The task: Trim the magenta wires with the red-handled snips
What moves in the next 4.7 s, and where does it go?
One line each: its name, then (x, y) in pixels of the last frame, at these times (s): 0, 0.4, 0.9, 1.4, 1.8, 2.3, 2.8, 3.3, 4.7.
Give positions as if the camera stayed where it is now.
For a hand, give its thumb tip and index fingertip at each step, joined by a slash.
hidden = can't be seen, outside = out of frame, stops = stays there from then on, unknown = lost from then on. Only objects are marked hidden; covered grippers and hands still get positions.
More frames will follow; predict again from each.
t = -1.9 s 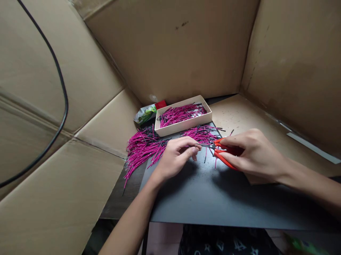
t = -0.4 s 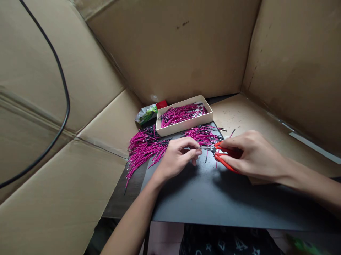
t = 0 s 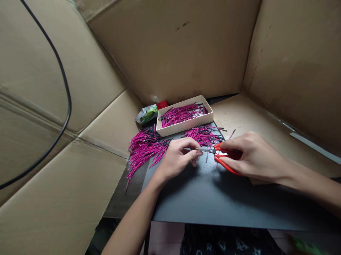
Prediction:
red-handled snips: (220, 154) (223, 145) (222, 146) (223, 146) (223, 145) (222, 146) (220, 152) stops
magenta wire with black tip: (203, 149) (168, 144) hidden hidden hidden hidden hidden hidden hidden
magenta wire with black tip: hidden hidden (195, 147) (179, 136) (178, 145) (194, 144) (201, 147) (201, 149) (203, 149)
left hand: (204, 152)/(202, 154) (171, 140)/(169, 141) (196, 150)/(195, 151) (179, 137)/(180, 135) (179, 138)/(179, 134) (194, 146)/(193, 146) (201, 151)/(196, 149) (203, 153)/(197, 152) (202, 151)/(198, 153)
right hand: (221, 156)/(217, 155) (223, 147)/(224, 151) (223, 147)/(222, 148) (224, 148)/(223, 149) (223, 148)/(225, 151) (224, 149)/(224, 151) (222, 154)/(218, 150) (220, 156)/(216, 152) (221, 155)/(218, 154)

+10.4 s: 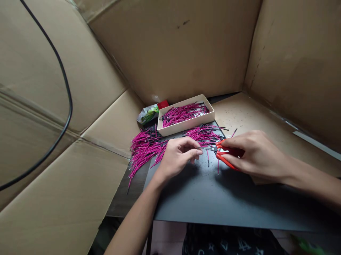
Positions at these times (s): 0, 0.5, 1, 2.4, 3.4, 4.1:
red-handled snips: (222, 152) (222, 151) (224, 146) (224, 149) (222, 148) (222, 152)
magenta wire with black tip: (204, 148) (203, 147) (169, 140) hidden hidden hidden
magenta wire with black tip: hidden hidden hidden (187, 149) (188, 144) (201, 147)
left hand: (203, 152)/(201, 153) (203, 152)/(199, 152) (171, 140)/(170, 138) (183, 150)/(185, 151) (186, 137)/(183, 140) (199, 148)/(198, 147)
right hand: (223, 154)/(218, 151) (222, 152)/(220, 150) (223, 148)/(225, 150) (224, 151)/(222, 149) (223, 151)/(222, 150) (222, 154)/(219, 152)

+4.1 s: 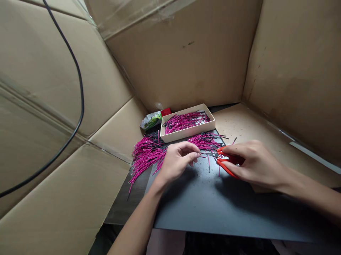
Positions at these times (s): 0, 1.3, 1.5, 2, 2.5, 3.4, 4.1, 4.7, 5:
left hand: (201, 155)/(199, 154) (203, 156)/(202, 158) (203, 156)/(202, 158) (203, 155)/(203, 157) stops

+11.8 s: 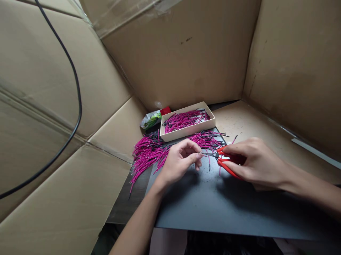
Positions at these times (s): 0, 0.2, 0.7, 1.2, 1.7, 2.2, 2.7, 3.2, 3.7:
magenta wire with black tip: (204, 154) (204, 152) (204, 153) (204, 154) (203, 155) (203, 154) (161, 146) hidden hidden
left hand: (203, 155)/(200, 154) (204, 155)/(200, 154) (204, 156)/(199, 154) (204, 156)/(198, 154) (206, 157)/(198, 155) (205, 157)/(198, 155) (162, 145)/(161, 146) (183, 150)/(186, 151) (182, 153)/(183, 155)
right hand: (223, 160)/(219, 158) (224, 160)/(218, 158) (224, 161)/(219, 159) (224, 162)/(220, 161) (223, 162)/(220, 161) (223, 161)/(221, 162) (224, 156)/(229, 161) stops

